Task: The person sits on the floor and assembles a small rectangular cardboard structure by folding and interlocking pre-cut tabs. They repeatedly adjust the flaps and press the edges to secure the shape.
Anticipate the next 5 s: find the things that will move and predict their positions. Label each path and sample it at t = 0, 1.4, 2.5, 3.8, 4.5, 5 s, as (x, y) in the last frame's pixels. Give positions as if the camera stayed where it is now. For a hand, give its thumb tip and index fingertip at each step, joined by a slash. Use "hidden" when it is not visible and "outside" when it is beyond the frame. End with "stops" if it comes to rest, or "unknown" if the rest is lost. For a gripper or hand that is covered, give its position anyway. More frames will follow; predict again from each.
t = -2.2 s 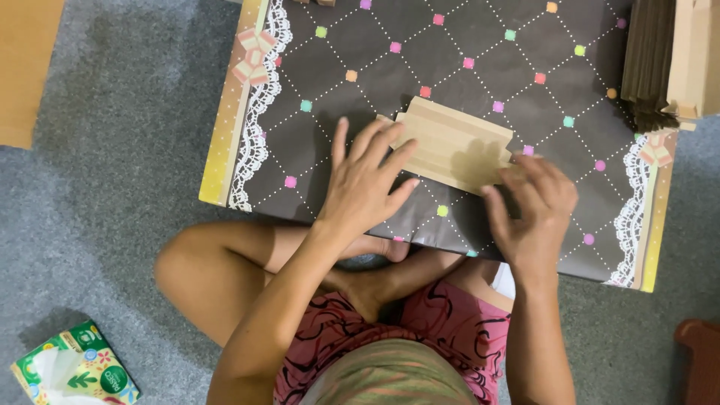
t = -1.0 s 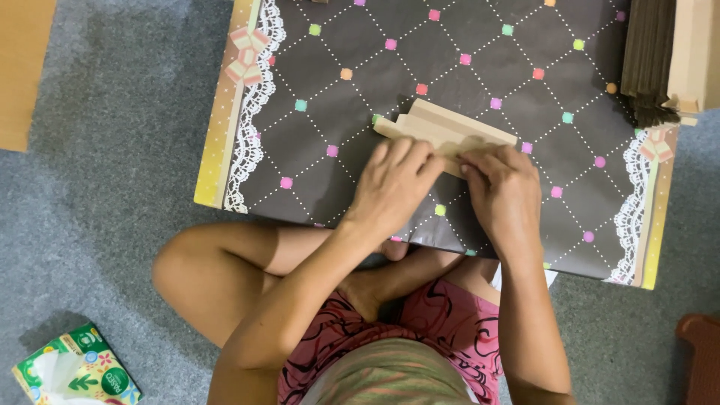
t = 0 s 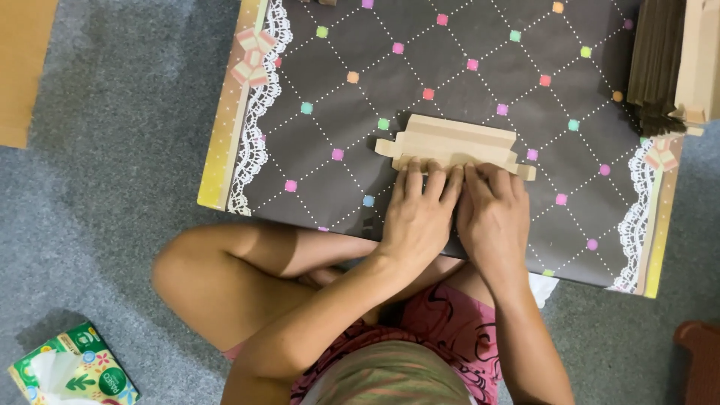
left hand: (447, 196)/(456, 167) (442, 170)/(444, 149) (431, 169)/(438, 154) (431, 167)/(438, 156) (428, 166)/(433, 158) (429, 160)/(434, 158)
right hand: (466, 183)/(465, 168) (464, 172)/(453, 151) (457, 184)/(459, 153) (456, 182)/(461, 151) (473, 183)/(474, 157) (462, 177)/(471, 169)

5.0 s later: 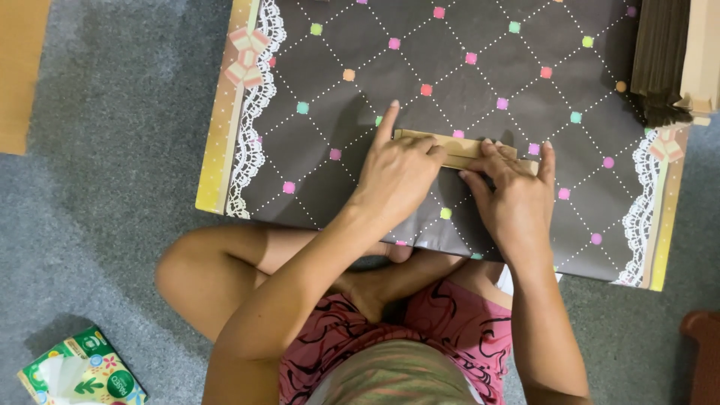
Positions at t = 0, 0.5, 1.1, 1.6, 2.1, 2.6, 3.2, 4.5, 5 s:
right hand: (464, 174)/(473, 166) (475, 169)/(481, 160) (461, 164)/(462, 156) (459, 175)/(462, 167) (463, 173)/(460, 166) (467, 166)/(466, 155) (461, 160)/(466, 153) (462, 175)/(466, 165) (467, 166)/(470, 161)

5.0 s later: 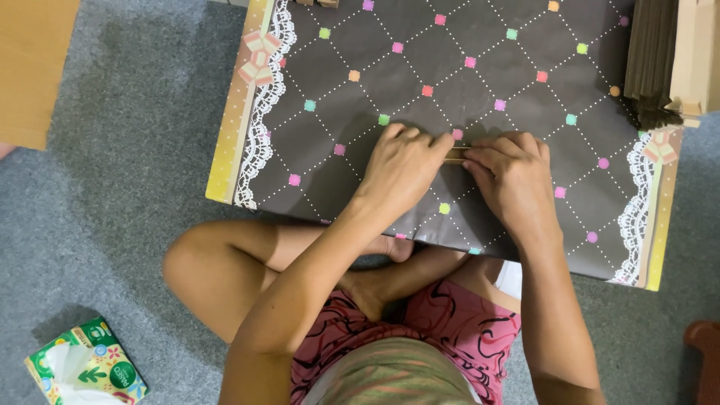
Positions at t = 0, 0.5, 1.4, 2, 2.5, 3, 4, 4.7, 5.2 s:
small brown cardboard box blank with tabs: (457, 155) (454, 150) (457, 148) (451, 146) stops
left hand: (439, 161)/(442, 149) (437, 177)/(437, 163) (436, 162)/(437, 157) (434, 154)/(435, 150) (430, 153)/(436, 148) (436, 152)/(441, 143) (438, 152)/(444, 142) (437, 127)/(445, 135) (384, 118)/(408, 126)
right hand: (465, 164)/(468, 158) (467, 155)/(466, 145) (474, 158)/(469, 149) (450, 161)/(448, 148) (466, 144)/(464, 130) (459, 143)/(459, 137) (455, 153)/(453, 147) (457, 153)/(452, 149) (456, 149)/(451, 142)

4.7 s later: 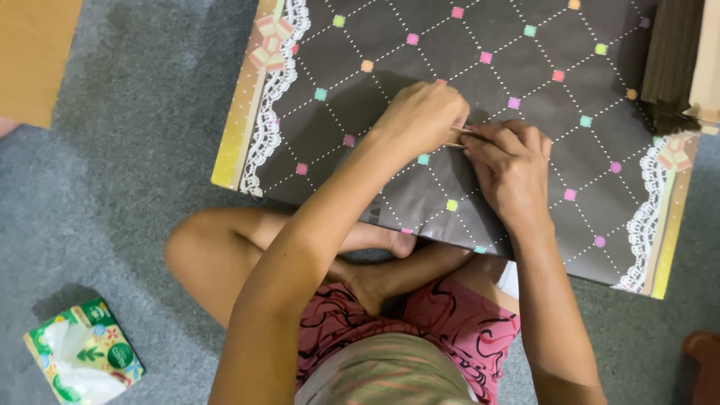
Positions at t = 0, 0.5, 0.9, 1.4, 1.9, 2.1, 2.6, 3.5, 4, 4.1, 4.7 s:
left hand: (449, 122)/(457, 131) (396, 110)/(420, 120) (395, 139)/(411, 130) (403, 144)/(410, 132) (405, 144)/(414, 119) (412, 146)/(419, 118) (408, 140)/(412, 110) (435, 129)/(438, 133) (443, 129)/(443, 129) (467, 133)/(459, 128) (473, 129)/(472, 131)
right hand: (468, 150)/(464, 146) (467, 145)/(463, 138) (471, 144)/(468, 141) (471, 144)/(466, 141) (474, 143)/(469, 138) (474, 140)/(470, 137) (471, 141)/(467, 141) (469, 137)/(468, 130) (493, 140)/(492, 133) (489, 140)/(489, 133) (504, 136)/(506, 126)

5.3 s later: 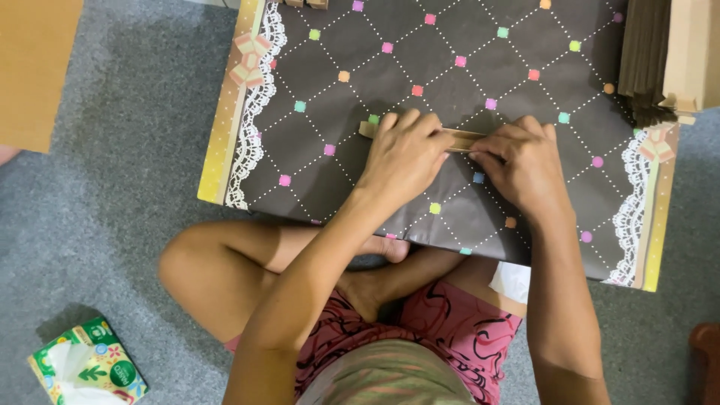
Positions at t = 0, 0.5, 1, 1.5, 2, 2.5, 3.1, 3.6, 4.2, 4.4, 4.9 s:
left hand: (441, 155)/(445, 148) (437, 148)/(439, 148) (431, 152)/(432, 152) (416, 151)/(415, 150) (414, 138)/(420, 118) (419, 136)/(423, 141) (436, 136)/(439, 140) (445, 136)/(447, 141) (447, 136)/(449, 139) (446, 138)/(446, 144) (425, 132)/(433, 144)
right hand: (473, 157)/(474, 151) (463, 158)/(462, 151) (453, 162)/(452, 156) (434, 161)/(432, 153) (440, 153)/(444, 145) (449, 147)/(448, 139) (459, 146)/(458, 140) (469, 149)/(468, 142) (478, 150)/(477, 144) (477, 149)/(477, 142) (468, 148)/(469, 141)

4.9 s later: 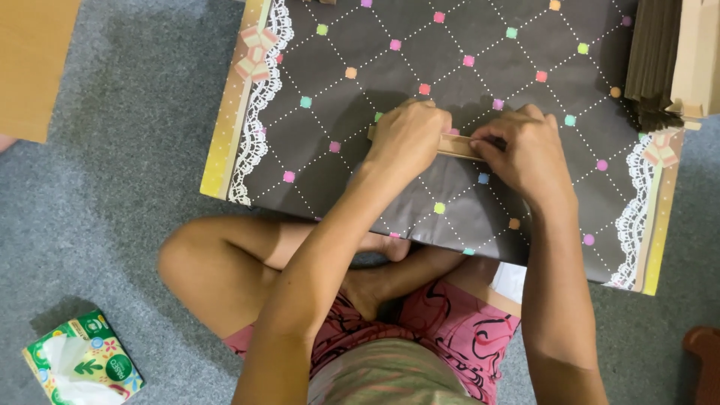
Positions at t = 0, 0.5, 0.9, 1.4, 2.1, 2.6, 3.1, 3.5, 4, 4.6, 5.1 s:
left hand: (431, 131)/(439, 143) (430, 136)/(433, 143) (429, 135)/(433, 141) (415, 136)/(440, 142) (437, 149)/(438, 155) (431, 159)/(435, 152) (424, 160)/(417, 159) (420, 141)/(419, 145) (420, 156)/(418, 159) (441, 186)/(437, 158) (451, 131)/(447, 115)
right hand: (475, 148)/(476, 141) (462, 146)/(462, 139) (480, 147)/(479, 140) (504, 147)/(499, 146) (476, 164)/(479, 160) (457, 165)/(458, 157) (449, 163)/(447, 155) (450, 163)/(448, 156) (450, 164)/(451, 148) (470, 140)/(477, 125) (470, 137)/(487, 102)

